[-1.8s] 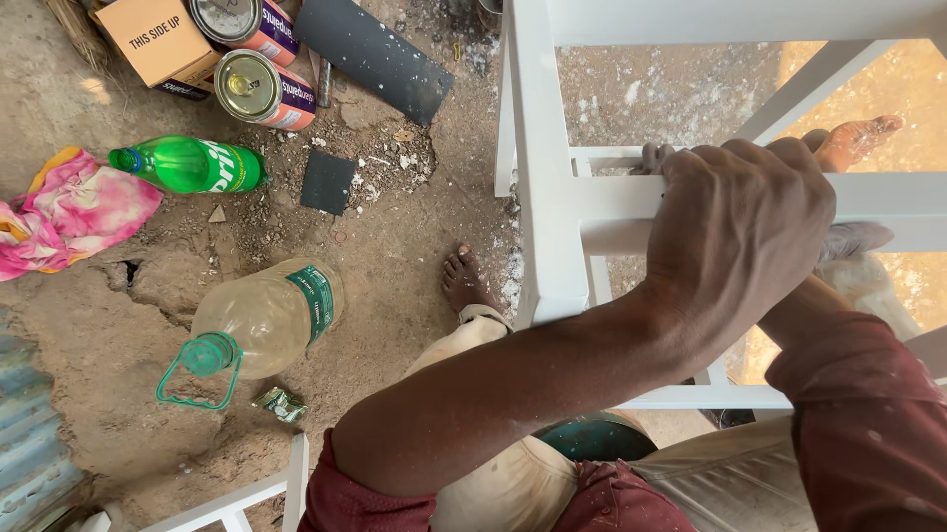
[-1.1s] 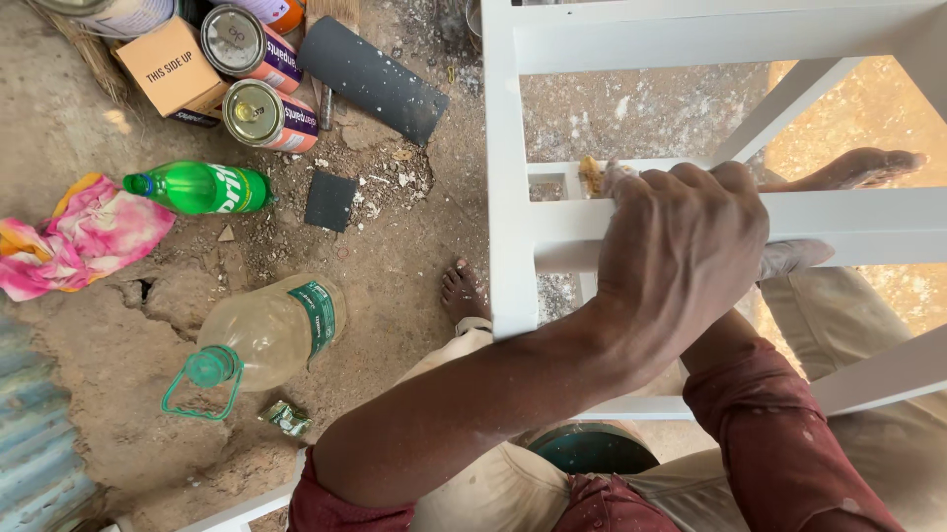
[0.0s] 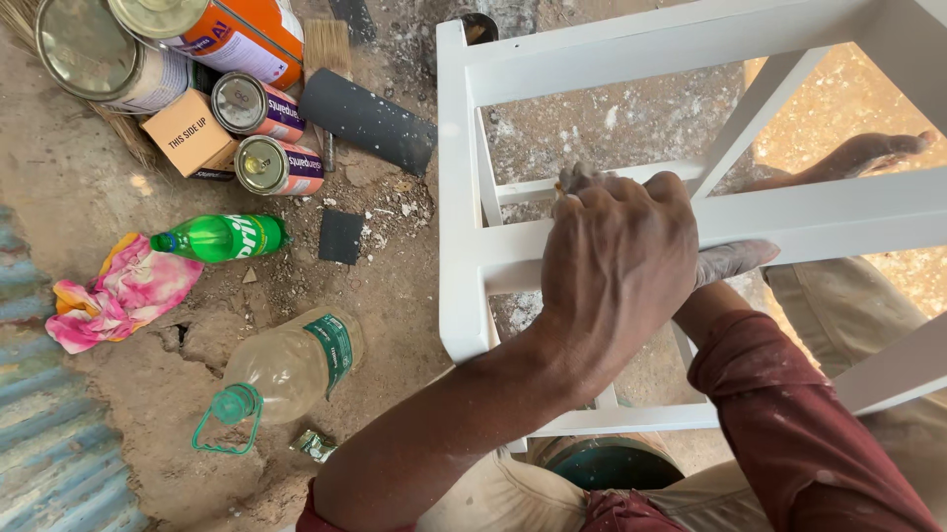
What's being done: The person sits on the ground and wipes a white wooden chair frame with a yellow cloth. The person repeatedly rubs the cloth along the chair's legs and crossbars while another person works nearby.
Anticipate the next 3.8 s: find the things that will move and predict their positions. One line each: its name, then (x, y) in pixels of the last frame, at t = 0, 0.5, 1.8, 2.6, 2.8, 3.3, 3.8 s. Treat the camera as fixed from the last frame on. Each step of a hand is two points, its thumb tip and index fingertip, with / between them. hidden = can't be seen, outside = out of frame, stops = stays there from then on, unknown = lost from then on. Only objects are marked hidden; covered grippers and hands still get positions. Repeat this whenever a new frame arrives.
white wooden chair frame: (688, 236) (694, 240) (814, 309) (702, 279) (724, 336) (730, 368) (689, 291)
yellow cloth: (561, 188) hidden outside (921, 304) outside (840, 520) (826, 384)
left hand: (662, 213)/(635, 233) (733, 227)/(631, 222) (816, 272)/(681, 224) (583, 237)/(541, 226) (554, 269)/(517, 238) (485, 157)/(492, 119) (572, 200)/(532, 136)
right hand: (585, 179)/(587, 168) (624, 174)/(617, 166) outside outside/(923, 238) outside (906, 494)/(849, 428) (909, 347)/(815, 367)

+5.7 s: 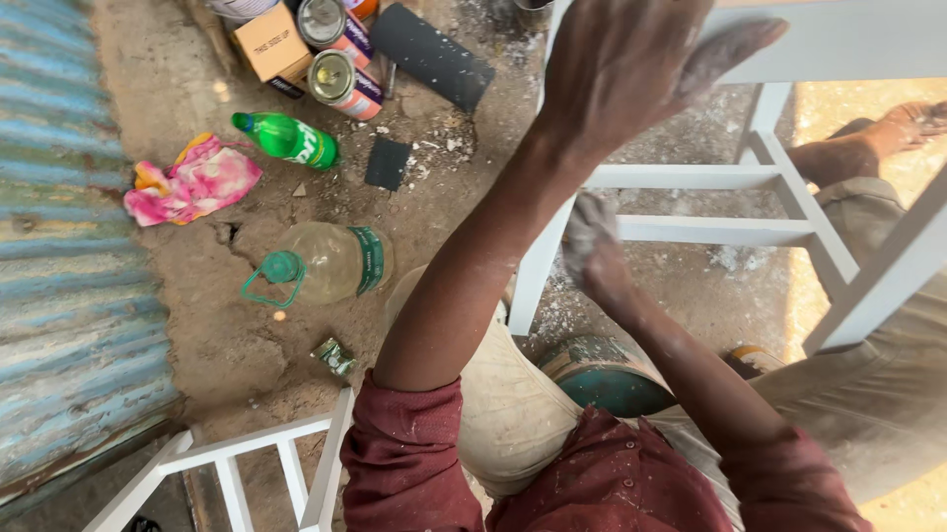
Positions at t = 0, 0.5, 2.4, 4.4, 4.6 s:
white wooden chair frame: (740, 148) (810, 122) hidden hidden hidden
yellow cloth: hidden (790, 200) (691, 221) (566, 271) (604, 269)
left hand: (758, 39)/outside (745, 11)/outside unknown
right hand: (576, 231)/(551, 211) (757, 222)/(788, 191) (621, 233)/(666, 213) (575, 278)/(566, 261) (612, 244)/(596, 246)

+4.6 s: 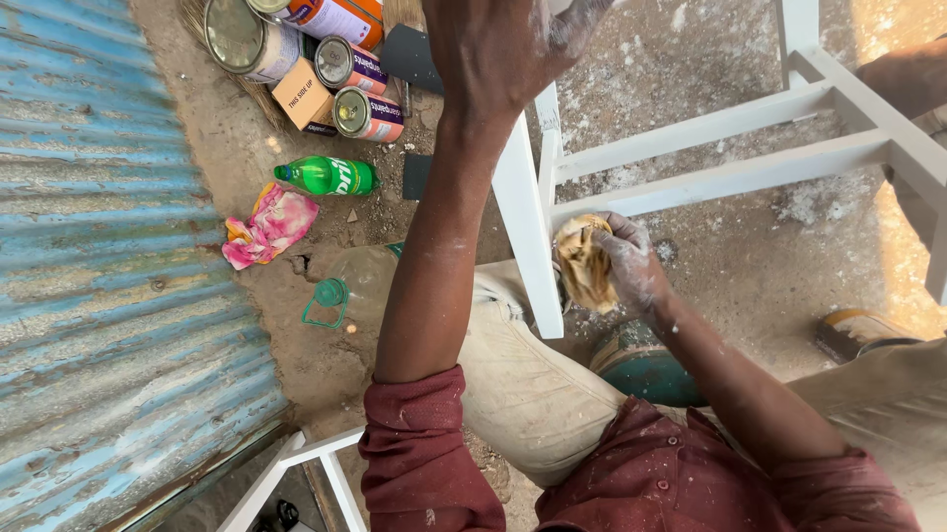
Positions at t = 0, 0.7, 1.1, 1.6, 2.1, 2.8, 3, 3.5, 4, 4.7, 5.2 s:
white wooden chair frame: hidden (715, 116) (698, 112) (696, 127) (642, 116) (671, 119) (683, 113) (669, 105) (674, 109) (680, 102) (671, 32)
yellow cloth: (584, 262) (559, 249) (552, 219) (553, 208) (555, 218) (716, 180) (609, 201) outside outside outside outside
right hand: (588, 235)/(574, 239) (576, 274)/(558, 258) (564, 242)/(556, 234) (555, 243)/(557, 219) (559, 223)/(550, 216) (686, 185)/(676, 167) (589, 209)/(577, 190) (862, 33)/outside (847, 4)/outside outside (842, 190)/(941, 158)

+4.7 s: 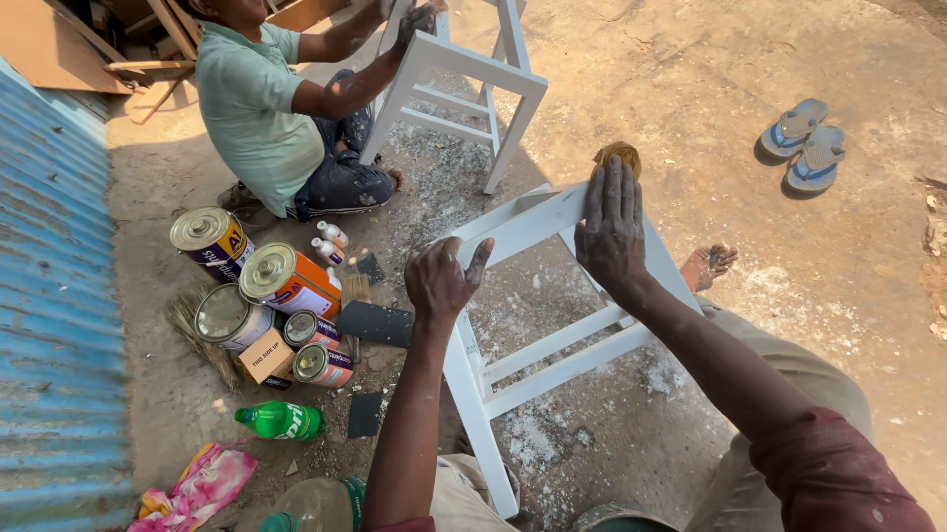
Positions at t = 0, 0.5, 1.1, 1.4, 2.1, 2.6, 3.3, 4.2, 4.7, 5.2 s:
white wooden chair frame: (547, 310) (531, 282) (549, 306) (542, 306) (556, 315) (542, 294) (543, 313) (550, 294) (563, 287) (555, 292)
yellow cloth: (617, 157) (715, 317) (708, 313) (697, 400) (689, 357) (732, 305) (689, 356) (600, 164) (630, 188) (639, 250)
left hand: (486, 240)/(462, 250) (442, 201)/(412, 210) (477, 239)/(452, 244) (484, 237)/(456, 241) (500, 246)/(474, 252) (492, 231)/(466, 240) (456, 222)/(441, 239) (477, 228)/(451, 231) (482, 237)/(454, 239) (470, 226)/(446, 234)
right hand: (590, 219)/(602, 173) (668, 345)/(696, 314) (681, 356)/(696, 321) (725, 380)/(714, 362) (730, 382)/(766, 381) (797, 282)/(744, 282) (690, 351)/(704, 326) (594, 203)/(600, 168) (611, 219)/(608, 190) (625, 266)/(626, 236)

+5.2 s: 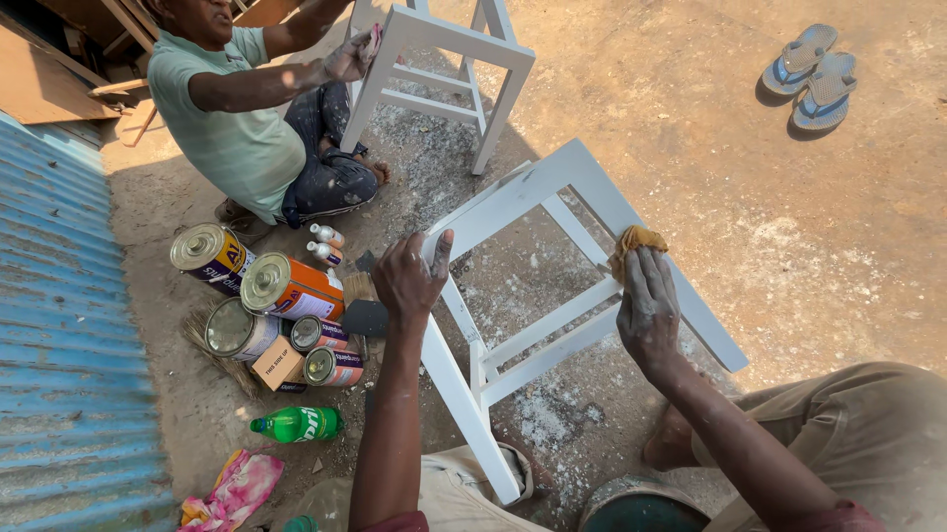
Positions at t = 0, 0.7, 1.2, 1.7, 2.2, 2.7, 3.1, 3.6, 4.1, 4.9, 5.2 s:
white wooden chair frame: (547, 296) (534, 293) (556, 304) (530, 302) (572, 291) (539, 298) (541, 286) (550, 282) (516, 256) (452, 265) (458, 271)
yellow cloth: (636, 245) (717, 332) (655, 255) (686, 302) (729, 265) (676, 337) (668, 366) (630, 375) (615, 302) (556, 347) (581, 356)
left hand: (448, 233)/(425, 241) (429, 214)/(412, 228) (451, 252)/(434, 261) (421, 241)/(413, 256) (444, 259)/(431, 258) (435, 247)/(429, 253) (448, 240)/(437, 247) (463, 245)/(453, 271) (434, 233)/(429, 259) (410, 214)/(401, 235) (411, 218)/(405, 247)
right hand: (622, 263)/(620, 232) (695, 381)/(704, 338) (648, 276)/(654, 249) (677, 335)/(676, 301) (754, 280)/(738, 277) (678, 348)/(671, 352) (662, 376)/(660, 359) (627, 355)/(623, 350) (618, 285)/(611, 285) (558, 329)/(552, 331) (536, 391)/(532, 394)

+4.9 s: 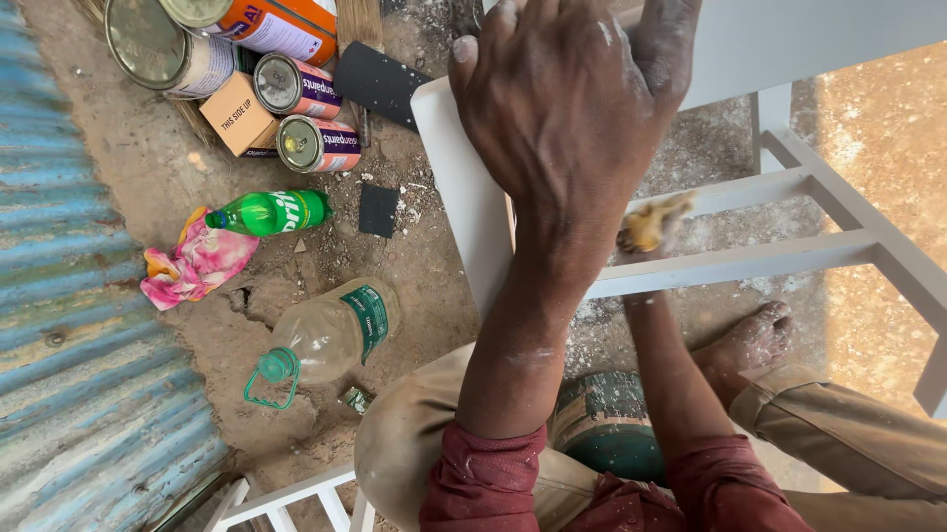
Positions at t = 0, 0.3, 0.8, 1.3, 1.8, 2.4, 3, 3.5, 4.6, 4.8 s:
white wooden chair frame: (710, 163) (717, 185) (705, 203) (695, 220) (752, 209) (797, 235) (778, 146) (819, 223) (861, 333) (866, 293)
yellow cloth: (651, 225) (683, 254) (737, 304) (799, 292) (572, 332) (708, 434) (915, 155) outside outside (932, 235)
left hand: outside/(597, 6) outside/(594, 46) unknown
right hand: (668, 205)/(655, 199) (595, 262)/(585, 257) (778, 291)/(758, 271) (822, 278)/(812, 251) (567, 306)/(560, 283) (724, 425)/(729, 432) outside/(941, 104) outside outside outside

